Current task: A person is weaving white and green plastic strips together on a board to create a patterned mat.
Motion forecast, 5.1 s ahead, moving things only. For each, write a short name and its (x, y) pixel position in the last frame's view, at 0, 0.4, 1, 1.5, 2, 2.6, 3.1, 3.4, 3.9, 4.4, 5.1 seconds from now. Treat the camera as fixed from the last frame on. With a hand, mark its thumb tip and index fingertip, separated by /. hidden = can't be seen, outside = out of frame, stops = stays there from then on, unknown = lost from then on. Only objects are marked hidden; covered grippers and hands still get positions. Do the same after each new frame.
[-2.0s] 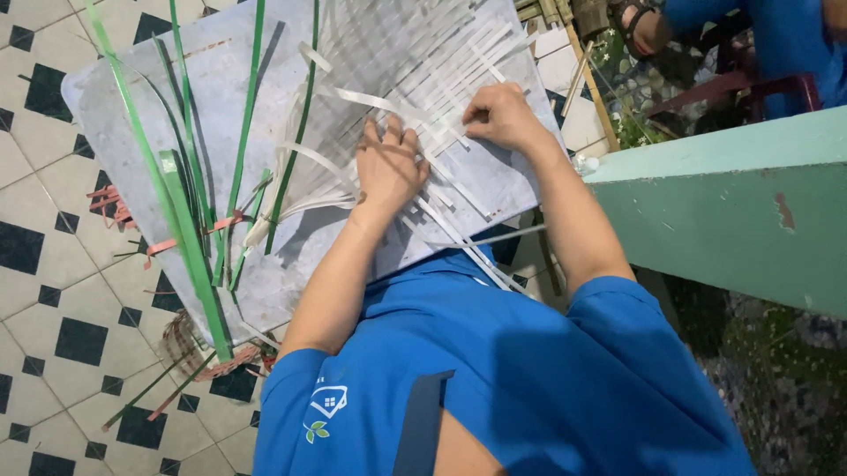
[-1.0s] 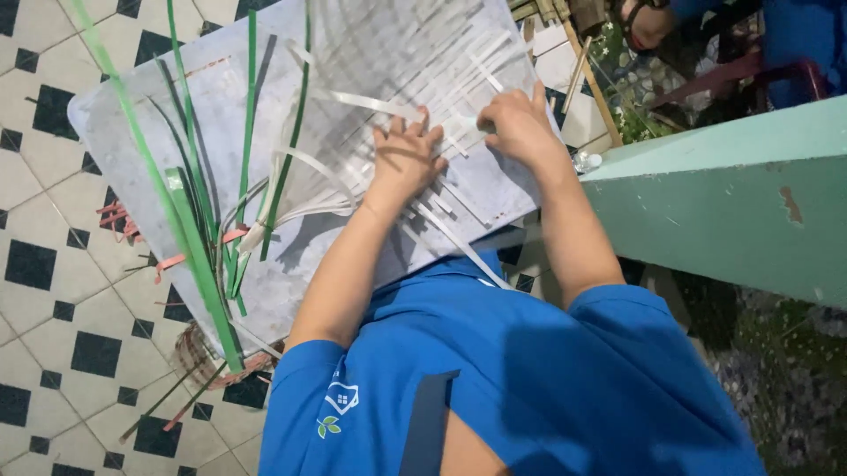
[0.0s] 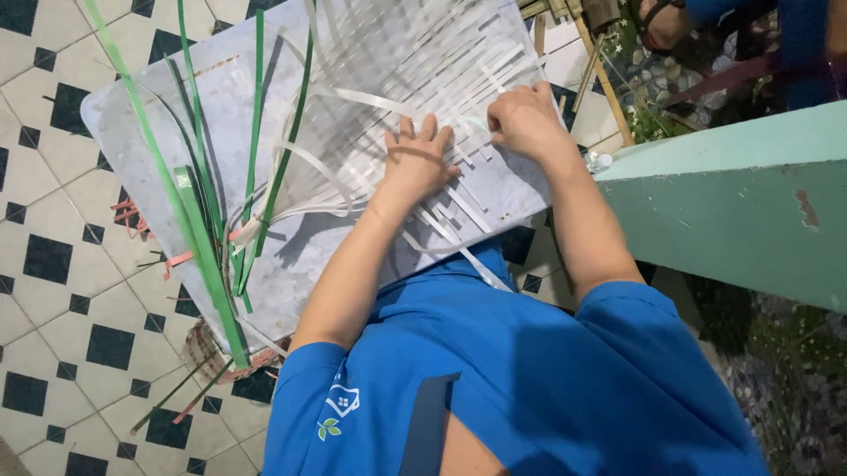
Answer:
left hand: (458, 171)/(447, 129) (458, 167)/(458, 138) (464, 161)/(478, 138) (459, 153)/(463, 155) (440, 159)/(443, 150) (449, 154)/(445, 156) (456, 166)/(461, 137) (460, 163)/(462, 151) (455, 149)/(453, 149) (445, 144)/(452, 143) (453, 145)/(448, 155)
right hand: (494, 140)/(500, 135) (492, 137)/(494, 132) (486, 134)/(482, 134) (481, 137)/(471, 127) (472, 159)/(465, 131) (476, 144)/(474, 137) (483, 141)/(483, 137) (510, 123)/(513, 104) (507, 112)/(497, 105) (521, 114)/(530, 84) (504, 100)/(508, 91)

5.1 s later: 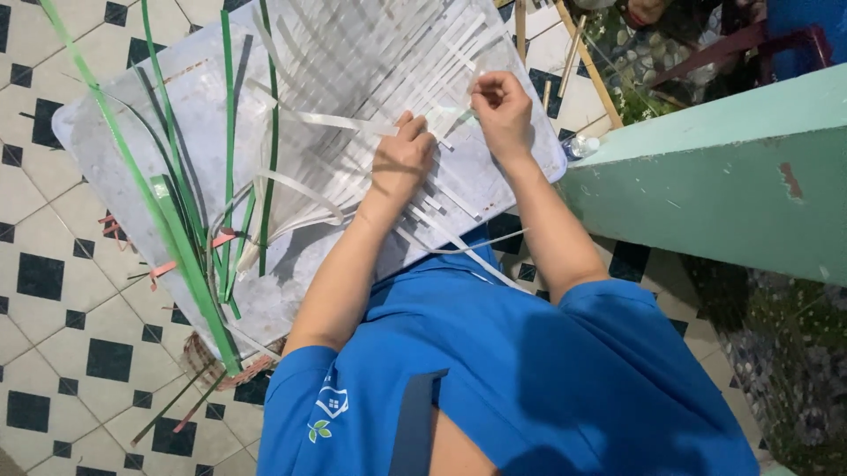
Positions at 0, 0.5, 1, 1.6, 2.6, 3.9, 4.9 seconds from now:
left hand: (429, 140)/(424, 150) (419, 150)/(445, 125) (427, 150)/(447, 129) (431, 148)/(445, 133) (427, 143)/(437, 126) stops
right hand: (476, 91)/(479, 81) (490, 104)/(486, 85) (463, 99)/(473, 101) (463, 88)/(452, 82) (466, 115)/(458, 98) (484, 73)/(488, 52) (441, 39)/(426, 24)

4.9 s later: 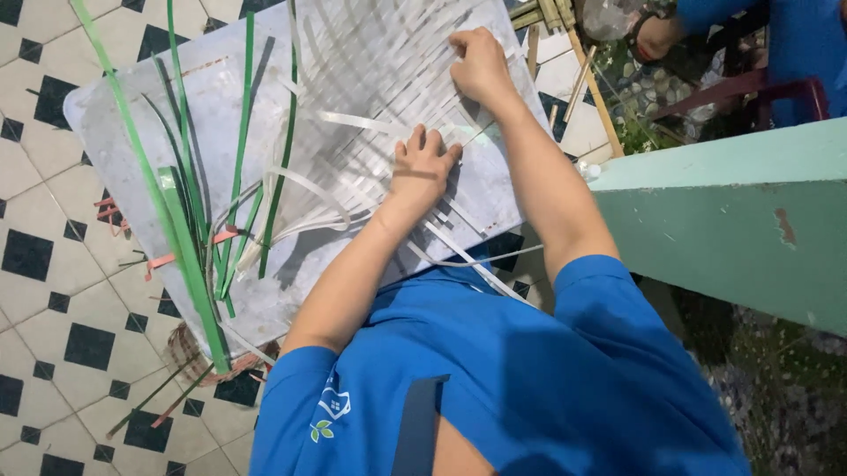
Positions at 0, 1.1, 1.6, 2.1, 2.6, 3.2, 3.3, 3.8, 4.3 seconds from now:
right hand: (462, 61)/(448, 45) (414, 42)/(416, 17) (411, 42)/(419, 21) (411, 41)/(421, 18) (429, 40)/(429, 24) (465, 119)/(459, 103) (466, 120)/(457, 100) (470, 121)/(460, 111) (498, 94)/(485, 91)

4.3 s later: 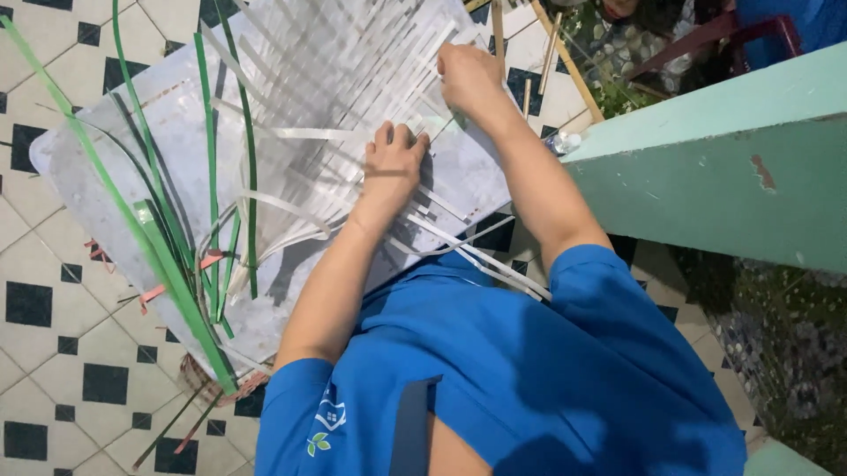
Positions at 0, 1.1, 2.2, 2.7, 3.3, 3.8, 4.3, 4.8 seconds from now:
left hand: (408, 157)/(423, 137) (409, 158)/(424, 136) (405, 158)/(424, 135) (405, 160)/(425, 135) (405, 154)/(423, 134) (407, 151)/(417, 134) (408, 149)/(418, 132) (415, 160)/(406, 125)
right hand: (460, 77)/(446, 75) (456, 90)/(444, 93) (459, 97)/(437, 83) (458, 96)/(440, 91) (474, 80)/(469, 64) (456, 67)/(460, 59) (471, 64)/(467, 56) (444, 141)/(438, 138)

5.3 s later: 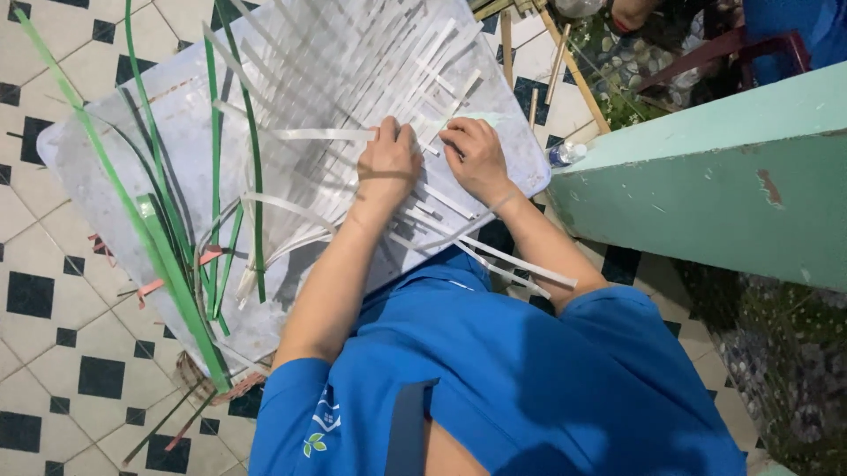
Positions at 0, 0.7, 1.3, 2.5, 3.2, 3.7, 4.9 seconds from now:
left hand: (416, 156)/(407, 139) (419, 155)/(420, 138) (396, 146)/(398, 137) (406, 149)/(392, 142) (407, 142)/(393, 140) (407, 145)/(393, 142) (411, 162)/(392, 141)

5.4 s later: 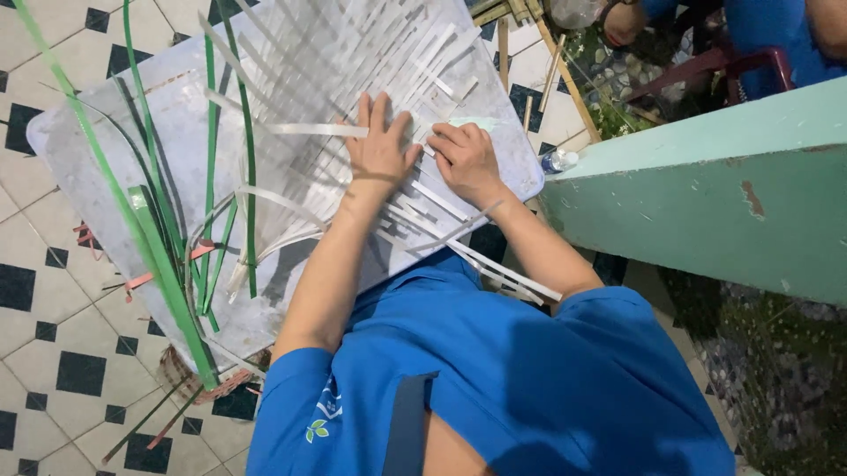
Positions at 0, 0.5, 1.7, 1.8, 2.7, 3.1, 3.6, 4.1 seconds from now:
right hand: (436, 149)/(429, 141) (454, 138)/(445, 131) (468, 108)/(469, 81) (465, 112)/(464, 84) (468, 113)/(467, 90) (468, 114)/(466, 92) (439, 170)/(427, 156) (444, 169)/(423, 154)

